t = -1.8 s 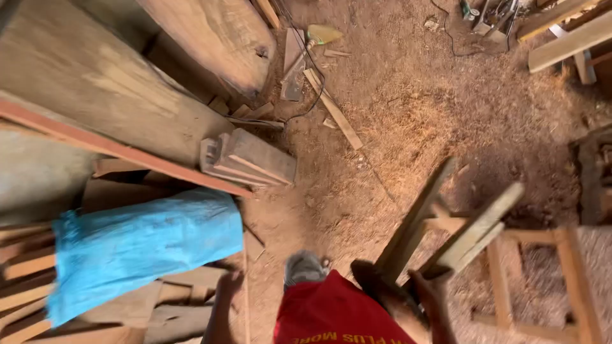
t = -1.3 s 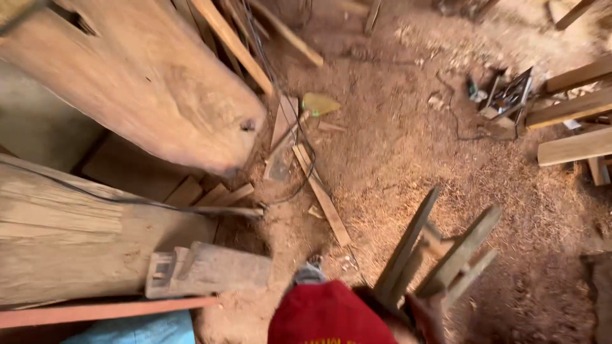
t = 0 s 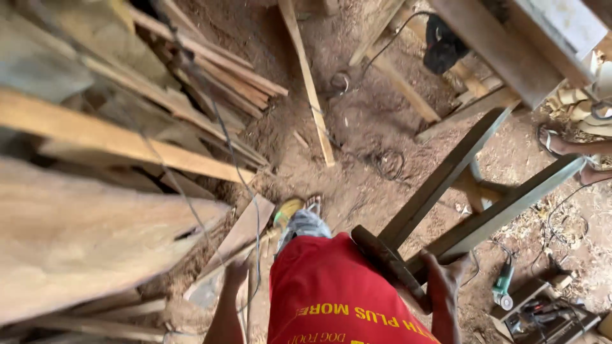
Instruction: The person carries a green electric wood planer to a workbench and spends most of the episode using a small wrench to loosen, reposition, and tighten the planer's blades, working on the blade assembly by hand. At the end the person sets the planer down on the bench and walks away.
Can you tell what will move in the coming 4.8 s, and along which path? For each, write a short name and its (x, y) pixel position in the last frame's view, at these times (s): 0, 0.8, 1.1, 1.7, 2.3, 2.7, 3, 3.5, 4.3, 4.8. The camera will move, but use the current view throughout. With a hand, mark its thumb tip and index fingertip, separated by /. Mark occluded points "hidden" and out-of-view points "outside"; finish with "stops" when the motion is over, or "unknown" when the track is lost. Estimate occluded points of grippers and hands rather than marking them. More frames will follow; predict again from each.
wooden stool: (449, 212) outside outside outside outside outside outside outside outside outside
left hand: (252, 254)/(245, 266) outside outside outside outside outside outside outside outside outside
right hand: (426, 252)/(457, 244) outside outside outside outside outside outside outside outside outside

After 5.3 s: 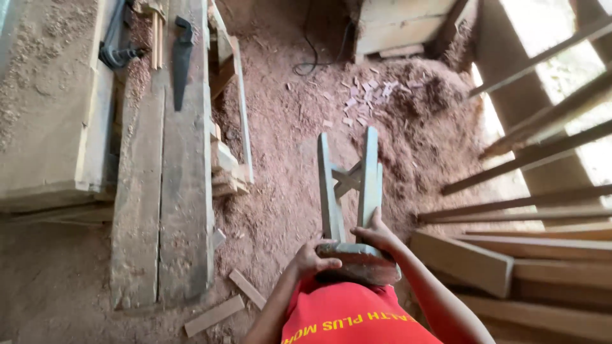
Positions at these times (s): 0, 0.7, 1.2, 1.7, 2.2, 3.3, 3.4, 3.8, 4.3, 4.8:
wooden stool: (352, 218) (298, 58) outside outside outside outside stops
left hand: (340, 264)/(338, 243) (277, 70)/(269, 63) outside outside outside outside outside outside outside outside
right hand: (353, 228)/(380, 207) (291, 57)/(321, 50) outside (331, 37)/(336, 46) (286, 32)/(295, 44) outside outside outside outside outside

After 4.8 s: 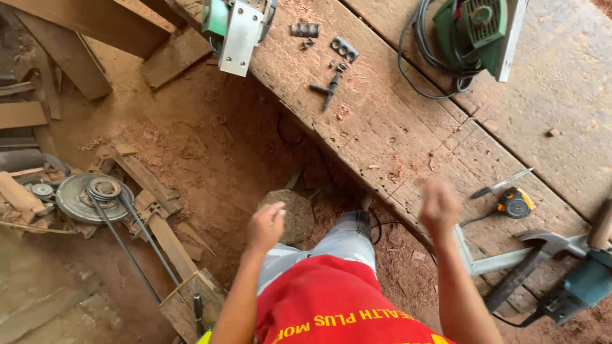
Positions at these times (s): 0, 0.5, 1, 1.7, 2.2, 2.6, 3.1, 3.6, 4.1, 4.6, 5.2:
green electric planer with silver sole: (239, 27) (239, 27) (239, 27) (239, 27) (238, 15) (239, 20) (232, 78) (311, 177) (337, 184) (335, 175) (334, 180)
left hand: (282, 212)/(282, 204) (227, 271)/(228, 264) (225, 245)/(224, 245) (228, 209)/(217, 198) (219, 35)/(182, 9) (223, 23)/(218, 8) (210, 94)/(207, 78) (280, 179)/(291, 166) (304, 181)/(313, 168) (307, 166)/(315, 148) (318, 164)/(330, 146)
right hand: (431, 183)/(420, 183) (379, 307)/(382, 310) (369, 295)/(376, 292) (367, 243)/(373, 238) (364, 170)/(384, 168) (366, 168)/(379, 172) (364, 170)/(374, 173) (358, 185)/(373, 181) (345, 202)/(344, 194) (336, 199)/(343, 189) (356, 204)/(344, 182)

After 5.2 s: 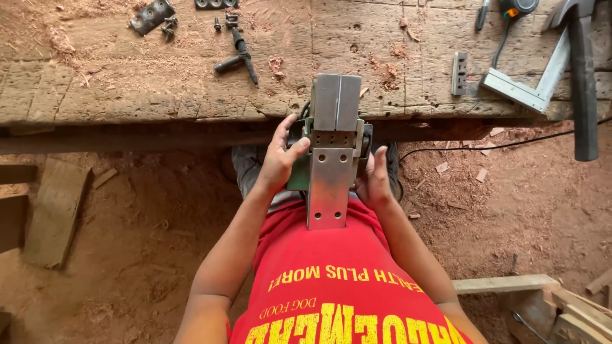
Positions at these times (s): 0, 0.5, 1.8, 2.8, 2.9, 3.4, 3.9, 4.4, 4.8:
slotted planer blade: (459, 74) (459, 74) (459, 74) (459, 67) (459, 64) (424, 70) (452, 85) (335, 131) (329, 137)
left hand: (306, 141)/(297, 116) (301, 143)/(298, 116) (307, 136)/(299, 116) (296, 144)/(289, 121) (296, 144)/(288, 121) (298, 147)/(288, 125) (299, 146)/(290, 125) (300, 151)/(294, 137) (309, 140)/(303, 134)
right hand: (383, 147)/(345, 143) (354, 159)/(347, 160) (356, 155)/(351, 144) (453, 77)/(465, 66) (450, 77)/(466, 66) (425, 70)/(431, 55) (456, 82)/(468, 60) (357, 129)/(367, 123) (343, 144)/(348, 132)

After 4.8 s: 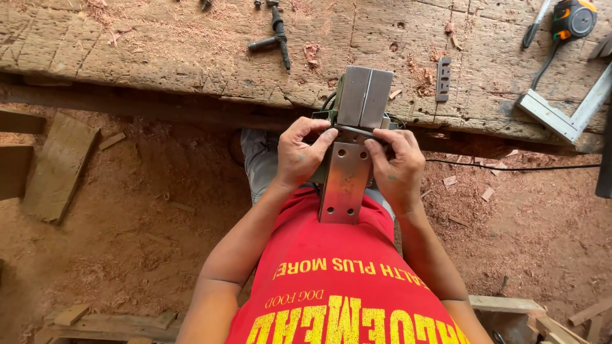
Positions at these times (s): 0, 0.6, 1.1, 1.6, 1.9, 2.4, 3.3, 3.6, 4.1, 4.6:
right hand: (368, 142)/(376, 130) (370, 137)/(383, 111) (371, 135)/(382, 116) (373, 134)/(382, 118) (372, 137)/(383, 118) (371, 137)/(382, 119) (384, 139)/(388, 119) (376, 140)/(388, 120) (376, 138)/(387, 122) (388, 139)/(387, 122)

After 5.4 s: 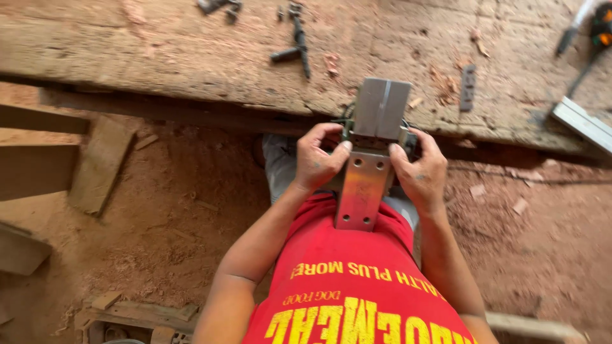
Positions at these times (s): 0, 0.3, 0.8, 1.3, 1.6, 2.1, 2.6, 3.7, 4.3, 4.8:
three-hole metal blade clamp plate: hidden outside outside outside outside outside outside outside (353, 36) outside
bunch of small dark bolts: (289, 11) (289, 11) (289, 11) (296, 10) (282, 6) outside (353, 39) stops
left hand: (348, 143)/(343, 129) (298, 104)/(299, 97) outside (289, 14)/(305, 1) (272, 4)/(278, 5) (259, 4)/(268, 9) (329, 15)/(339, 7) outside (348, 45)/(349, 25) (261, 45)/(258, 43)
right hand: (394, 145)/(409, 128) (441, 151)/(437, 131) (435, 164)/(429, 154) (438, 166)/(434, 156) (442, 168)/(441, 157) (442, 167)/(441, 155) (435, 171)/(436, 160) (435, 175)/(438, 164) (406, 78)/(422, 43) outside

